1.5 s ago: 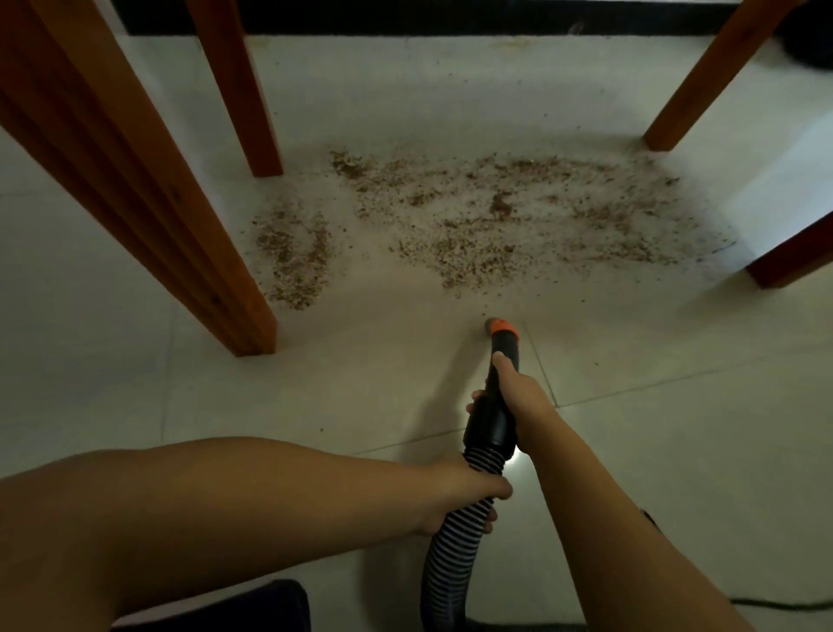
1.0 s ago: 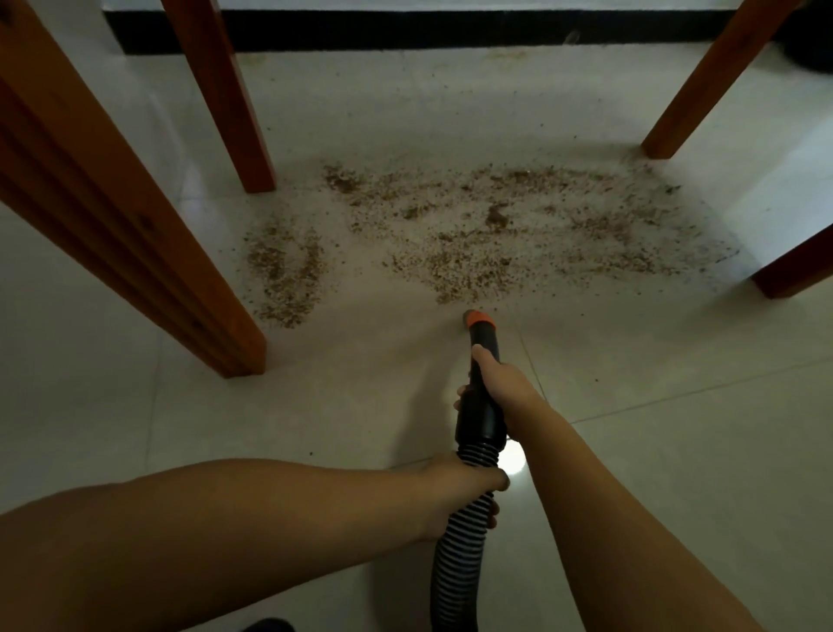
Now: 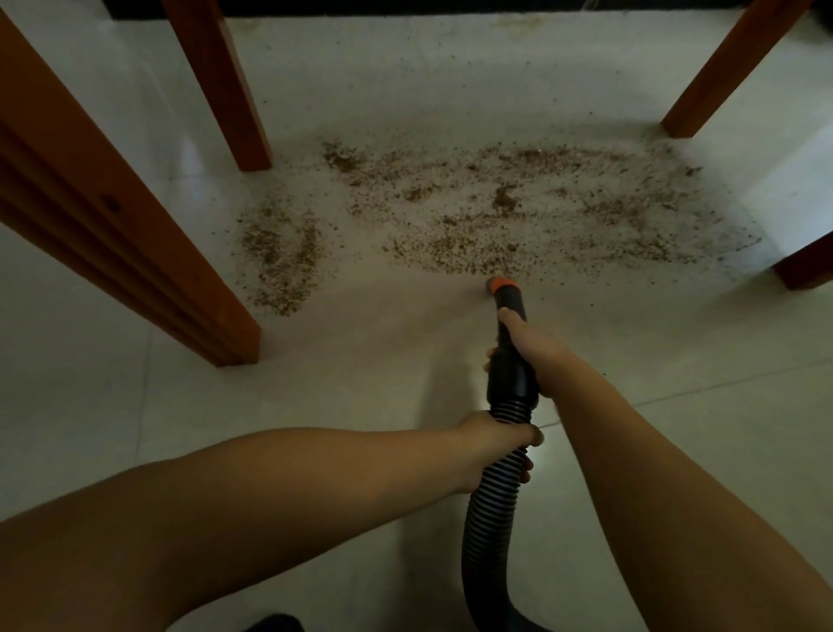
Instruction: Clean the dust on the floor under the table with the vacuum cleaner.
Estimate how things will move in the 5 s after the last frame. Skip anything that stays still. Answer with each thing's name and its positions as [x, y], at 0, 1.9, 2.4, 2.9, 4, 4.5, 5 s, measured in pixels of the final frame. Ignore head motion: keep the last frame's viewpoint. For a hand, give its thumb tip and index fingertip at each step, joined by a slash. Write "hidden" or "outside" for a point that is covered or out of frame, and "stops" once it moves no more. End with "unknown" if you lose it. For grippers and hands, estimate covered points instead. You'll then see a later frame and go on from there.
black vacuum hose with orange-tipped nozzle: [510, 407] [350, 404] [376, 384] [317, 384] [344, 360] [344, 346] [302, 339]
right hand: [493, 312]/[492, 342] [266, 333]/[288, 355] [310, 304]/[330, 323] [250, 308]/[268, 334] [286, 283]/[304, 310] [285, 270]/[308, 295] [223, 269]/[256, 293]

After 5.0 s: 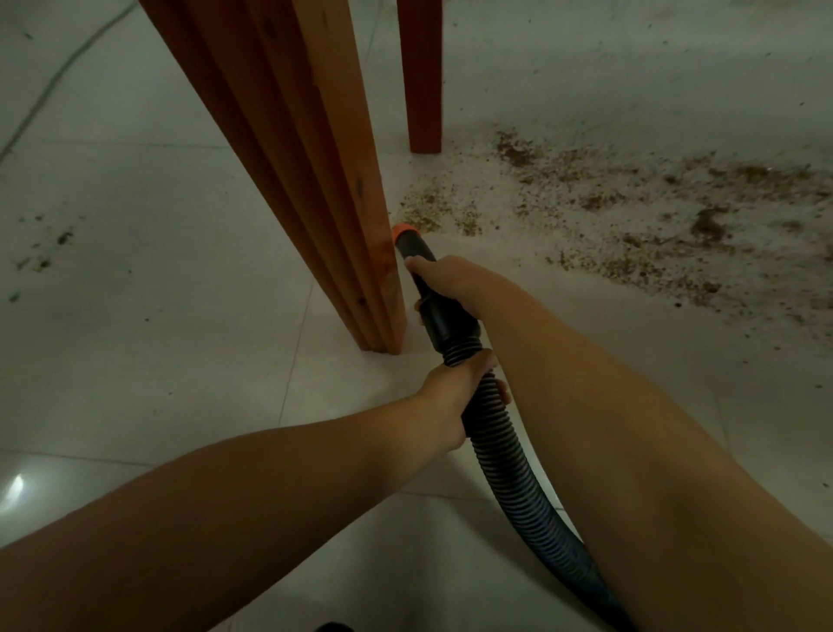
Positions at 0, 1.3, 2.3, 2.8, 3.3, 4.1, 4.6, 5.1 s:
black vacuum hose with orange-tipped nozzle: [461, 349] [454, 324] [449, 311] [515, 310] [458, 296] [480, 257] [500, 281] [522, 301]
left hand: [507, 359]/[504, 365] [499, 335]/[490, 342] [500, 311]/[486, 335] [549, 333]/[538, 333] unknown
right hand: [398, 259]/[419, 287] [403, 242]/[418, 261] [400, 228]/[414, 246] [479, 224]/[487, 249] [404, 213]/[417, 237] [446, 180]/[456, 199] [460, 197]/[470, 221] [471, 220]/[480, 244]

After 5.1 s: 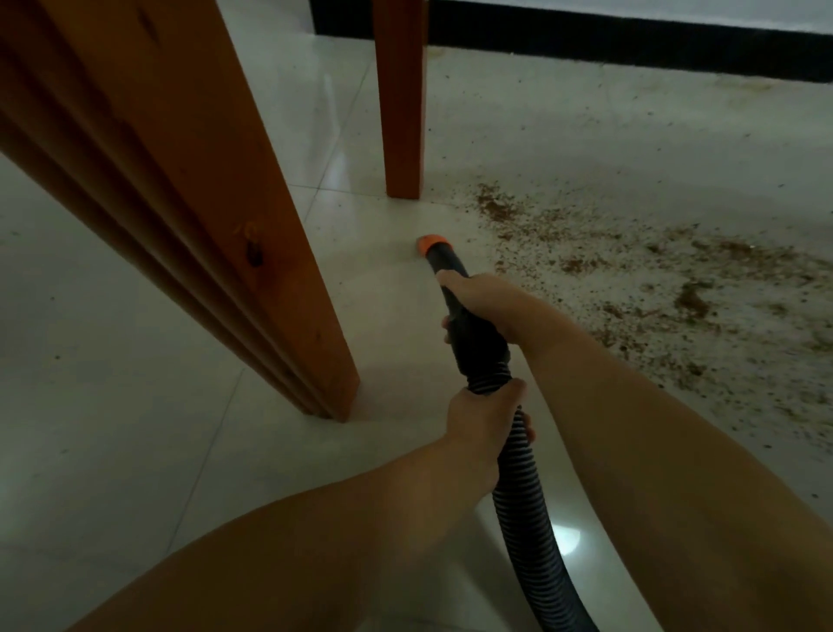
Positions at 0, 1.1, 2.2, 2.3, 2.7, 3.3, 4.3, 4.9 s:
black vacuum hose with orange-tipped nozzle: [488, 377] [520, 517] [500, 440] [522, 452] [595, 533] [586, 471] outside outside
left hand: [525, 398]/[518, 399] [578, 576]/[564, 580] [545, 487]/[533, 493] [569, 506]/[553, 509] [648, 613]/[630, 613] [645, 524]/[630, 529] outside outside
right hand: [437, 279]/[446, 305] [487, 374]/[483, 405] [503, 318]/[501, 347] [531, 330]/[528, 359] [616, 397]/[610, 429] [580, 340]/[575, 373] [670, 481]/[650, 509] [820, 548]/[778, 571]

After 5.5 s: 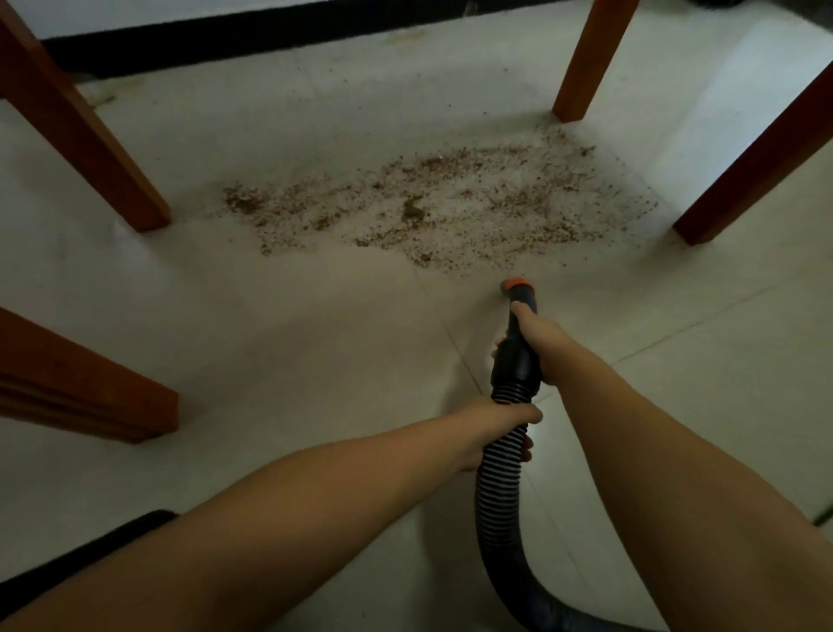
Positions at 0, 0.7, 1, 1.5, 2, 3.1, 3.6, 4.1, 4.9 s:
black vacuum hose with orange-tipped nozzle: [513, 391] [456, 374] [516, 372] [466, 357] [495, 367] [375, 333] [405, 319] [408, 314] [412, 279]
left hand: [542, 420]/[531, 425] [484, 392]/[477, 398] [541, 395]/[530, 401] [497, 372]/[489, 378] [521, 388]/[511, 392] [390, 343]/[383, 351] [418, 325]/[409, 330] [420, 319]/[413, 325] [430, 282]/[423, 291]
right hand: [505, 304]/[507, 330] [436, 287]/[439, 312] [511, 289]/[509, 317] [444, 274]/[447, 299] [478, 285]/[479, 308] [378, 247]/[389, 280] [405, 238]/[413, 269] [414, 238]/[419, 267] [402, 201]/[414, 234]

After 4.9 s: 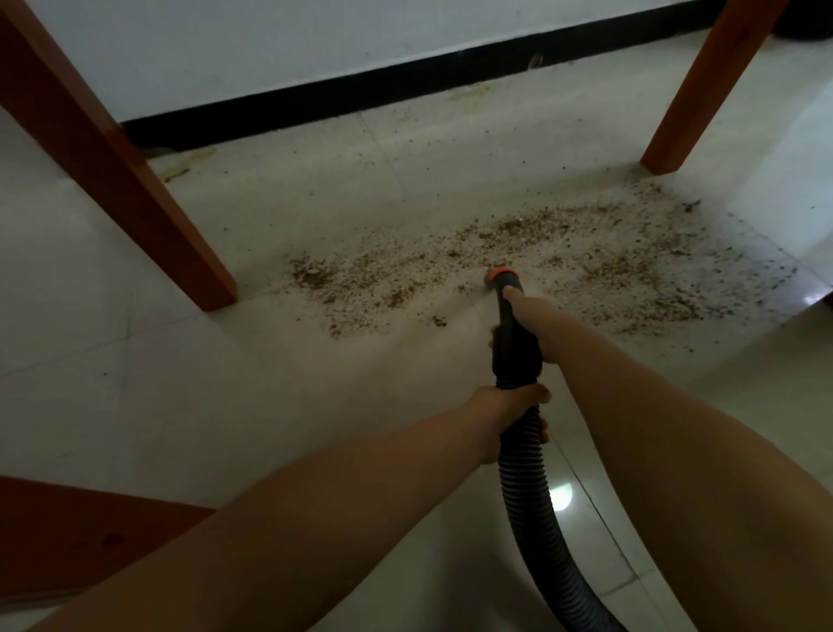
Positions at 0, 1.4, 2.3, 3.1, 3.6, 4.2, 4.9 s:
black vacuum hose with orange-tipped nozzle: [517, 382] [490, 435] [453, 430] [422, 414] [483, 373] [409, 388] [444, 406]
left hand: [554, 400]/[543, 410] [530, 461]/[517, 469] [488, 450]/[476, 459] [460, 428]/[453, 436] [516, 386]/[507, 395] [445, 397]/[442, 406] [481, 419]/[472, 427]
right hand: [498, 284]/[506, 317] [443, 331]/[457, 358] [409, 331]/[423, 355] [369, 328]/[386, 352] [447, 288]/[457, 312] [350, 311]/[368, 335] [390, 323]/[405, 344]

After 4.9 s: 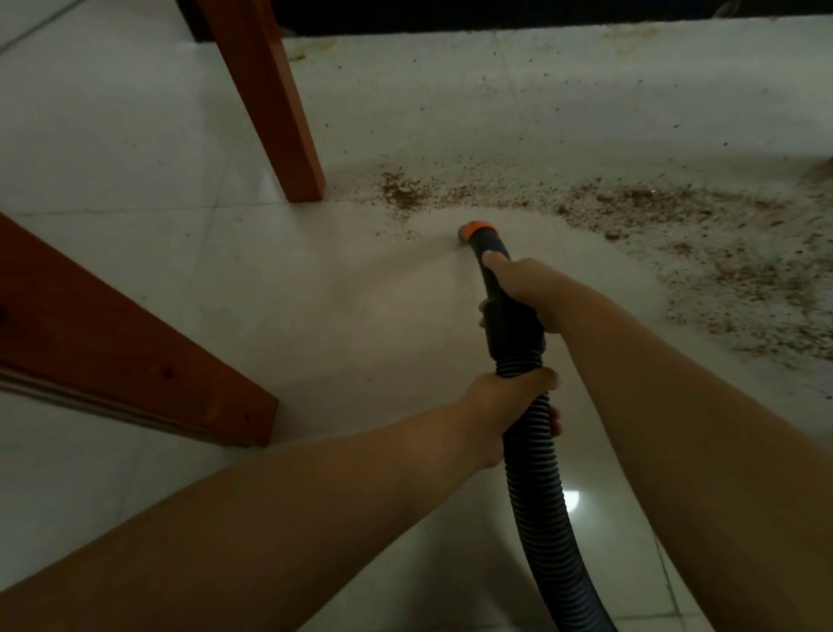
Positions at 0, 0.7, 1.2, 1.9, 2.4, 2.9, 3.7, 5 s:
black vacuum hose with orange-tipped nozzle: [519, 362] [481, 333] [407, 315] [406, 287] [403, 256] [389, 247] [520, 254] [510, 296]
left hand: [564, 387]/[550, 393] [518, 349]/[511, 357] [441, 326]/[436, 335] [437, 292]/[434, 301] [433, 263]/[427, 271] [419, 251]/[417, 262] [548, 262]/[536, 271] [548, 309]/[536, 319]
right hand: [482, 257]/[490, 286] [439, 234]/[452, 267] [363, 224]/[376, 253] [361, 202]/[377, 230] [371, 173]/[382, 204] [357, 164]/[370, 195] [511, 165]/[516, 199] [480, 202]/[486, 234]

